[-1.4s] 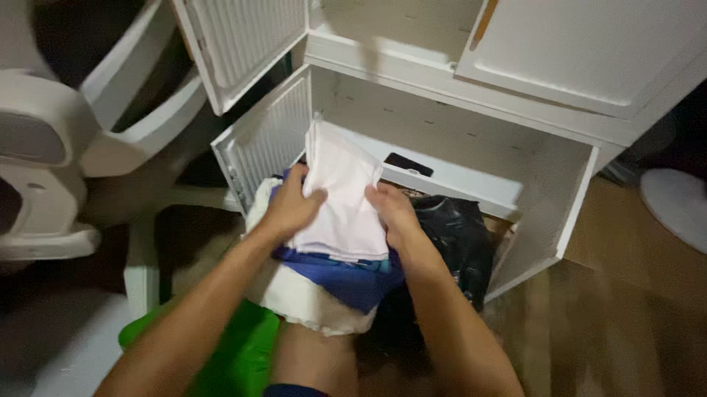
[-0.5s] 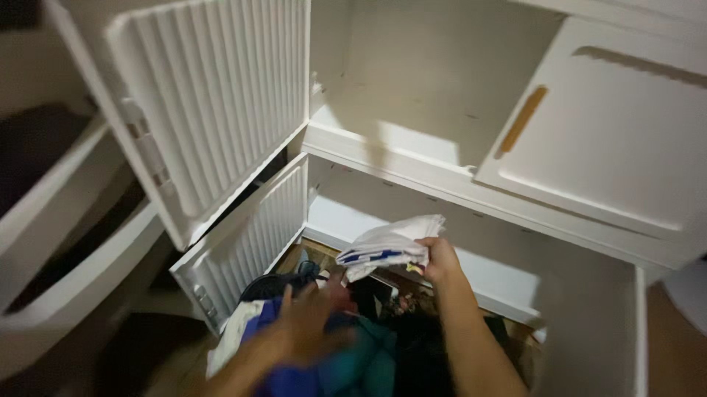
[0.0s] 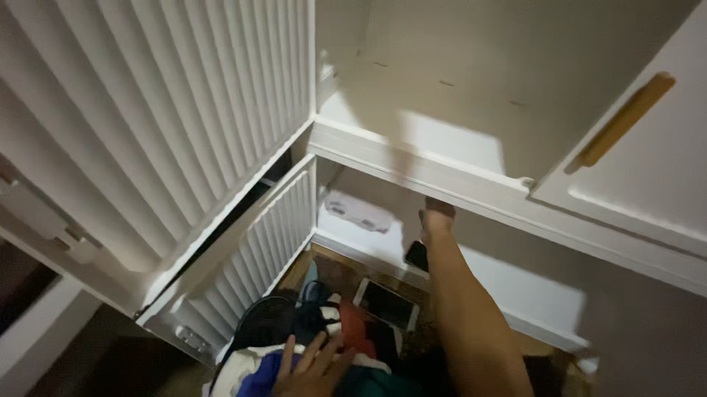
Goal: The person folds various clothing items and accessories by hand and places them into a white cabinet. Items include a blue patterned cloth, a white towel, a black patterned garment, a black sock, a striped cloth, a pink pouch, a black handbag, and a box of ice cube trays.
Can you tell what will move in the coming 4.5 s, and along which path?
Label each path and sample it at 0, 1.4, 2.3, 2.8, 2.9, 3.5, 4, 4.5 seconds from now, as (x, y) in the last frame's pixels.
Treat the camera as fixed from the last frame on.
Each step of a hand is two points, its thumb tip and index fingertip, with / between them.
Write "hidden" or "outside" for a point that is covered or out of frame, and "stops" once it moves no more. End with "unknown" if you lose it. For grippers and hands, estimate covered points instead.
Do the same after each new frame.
blue and teal patterned cloth: (370, 384) outside outside outside outside outside outside outside
left hand: (333, 377)/(347, 356) outside/(281, 374) outside outside outside outside outside outside
right hand: (432, 196)/(432, 190) outside outside/(393, 380) outside outside outside outside outside/(407, 382)

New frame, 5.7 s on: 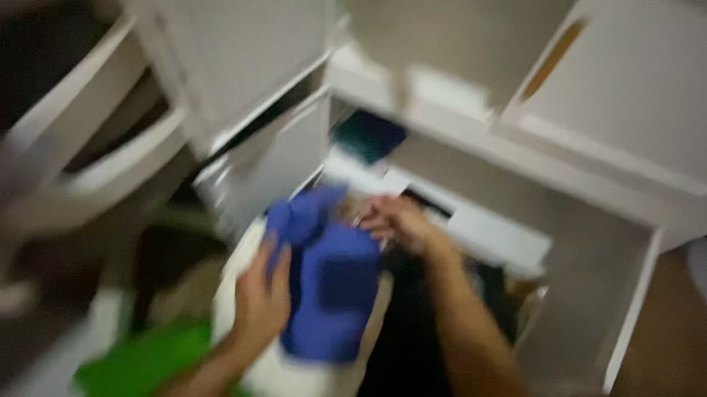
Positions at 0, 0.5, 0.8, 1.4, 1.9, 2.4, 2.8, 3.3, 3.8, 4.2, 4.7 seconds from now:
plain blue cloth: (326, 276) outside outside hidden (308, 385) (319, 333) (323, 336) (336, 322) (374, 261) (373, 195) (362, 130)
left hand: (283, 262)/(279, 246) (265, 253)/(274, 230) (242, 155)/(269, 126) (208, 376)/(241, 339) (292, 287)/(285, 248) (297, 290)/(264, 261) (294, 303)/(269, 280) (324, 232)/(334, 196) (347, 239)/(354, 223) (345, 176)/(350, 176) (350, 168)/(342, 172)
right hand: (378, 195)/(367, 196) (337, 222)/(343, 166) (383, 147)/(385, 109) (492, 359)/(445, 333) (388, 261)/(402, 232) (363, 278)/(381, 248) (365, 277)/(388, 245) (367, 252)/(354, 230) (417, 216)/(403, 217) (414, 177)/(407, 173) (386, 164)/(391, 159)

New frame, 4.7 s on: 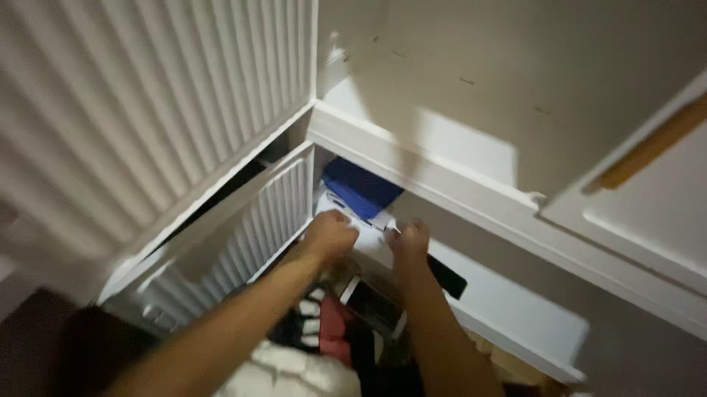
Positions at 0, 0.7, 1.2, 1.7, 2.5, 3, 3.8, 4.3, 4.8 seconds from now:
cream white towel: (293, 375) (296, 396) (302, 390) (430, 294) (373, 296) (339, 389) (327, 330) (324, 367) (376, 318)
left hand: (354, 246)/(344, 246) outside/(181, 374) outside outside outside/(503, 265) outside outside outside outside
right hand: (397, 225)/(404, 218) outside/(325, 374) outside unknown

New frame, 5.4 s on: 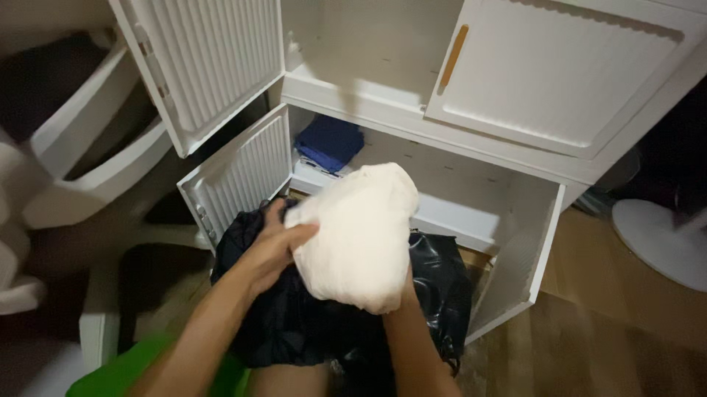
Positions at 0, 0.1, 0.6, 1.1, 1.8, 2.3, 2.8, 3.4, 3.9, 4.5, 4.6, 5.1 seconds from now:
cream white towel: (356, 239) (353, 240) (351, 234) (338, 242) (346, 210) (357, 169) (341, 155) (323, 139) stops
black patterned garment: (293, 320) (293, 320) (293, 320) (293, 320) (293, 320) (293, 320) (293, 320) (293, 320) (223, 289) (224, 310) (230, 314) (230, 318)
left hand: (315, 221)/(308, 204) (310, 205)/(339, 210) (330, 212)/(329, 204) (321, 216)/(334, 213) (302, 193)/(323, 198) (338, 161)/(347, 163) (332, 118)/(330, 123) (311, 196)/(309, 191) (243, 275)/(212, 260) (249, 301)/(231, 299) (253, 301)/(233, 304) (254, 291)/(249, 290)
right hand: (386, 208)/(349, 201) (374, 210)/(336, 204) (415, 208)/(377, 200) (385, 210)/(369, 212) (382, 181)/(363, 180) (398, 176)/(372, 182) (410, 203)/(399, 206) (354, 211)/(359, 201) (272, 273)/(296, 233) (292, 284)/(304, 260) (299, 277)/(297, 263) (312, 266)/(312, 260)

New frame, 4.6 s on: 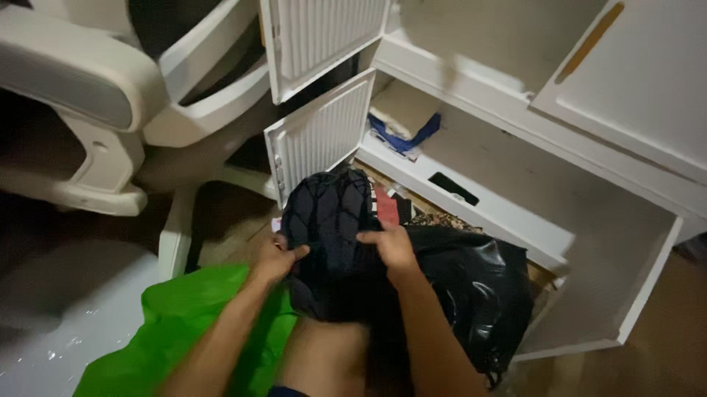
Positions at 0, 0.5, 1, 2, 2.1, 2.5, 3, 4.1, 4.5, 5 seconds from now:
black patterned garment: (331, 243) (344, 241) (374, 225) (435, 209) (434, 209) (437, 221) (472, 186) (421, 218) (425, 224) (437, 223)
left hand: (309, 248)/(289, 247) (316, 238)/(308, 237) (331, 206)/(343, 184) (393, 198)/(393, 202) (389, 198)/(396, 199) (387, 212)/(394, 203) (385, 187)/(401, 190) (373, 185)/(377, 194) (375, 188)/(374, 193) (390, 202)/(360, 185)
right hand: (361, 236)/(359, 222) (377, 227)/(375, 222) (392, 228)/(418, 167) (439, 215)/(422, 200) (440, 212)/(423, 200) (443, 208)/(421, 199) (458, 199)/(435, 180) (440, 220)/(424, 216) (451, 232)/(428, 225) (446, 233)/(428, 229)

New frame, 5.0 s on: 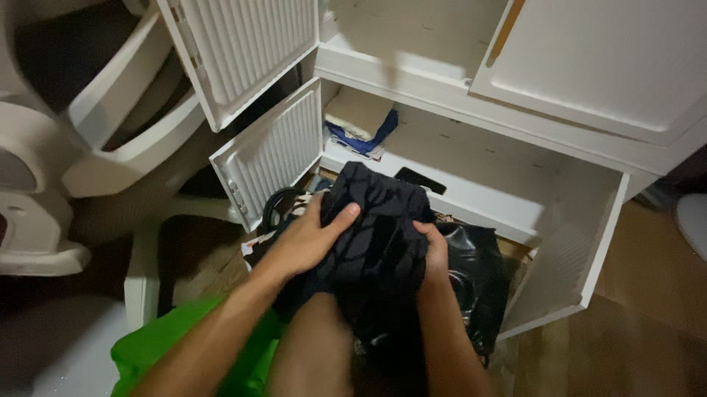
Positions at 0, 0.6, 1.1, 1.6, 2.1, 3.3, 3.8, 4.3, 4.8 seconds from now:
black patterned garment: (373, 232) (374, 241) (359, 202) (363, 215) (372, 219) (401, 105) (406, 184) (393, 267) (389, 265)
left hand: (348, 210)/(321, 196) (350, 223)/(365, 230) (336, 213)/(347, 209) (345, 208)/(329, 186) (365, 208)/(372, 177) outside (326, 73)/(325, 85) (359, 222)/(337, 196) (343, 210)/(327, 195)
right hand: (417, 227)/(398, 227) (414, 210)/(394, 213) (394, 206)/(381, 200) (391, 215)/(377, 205) (390, 223)/(406, 167) (416, 100)/(415, 81) (450, 130)/(428, 114) (465, 190)/(458, 177) (432, 225)/(437, 207)

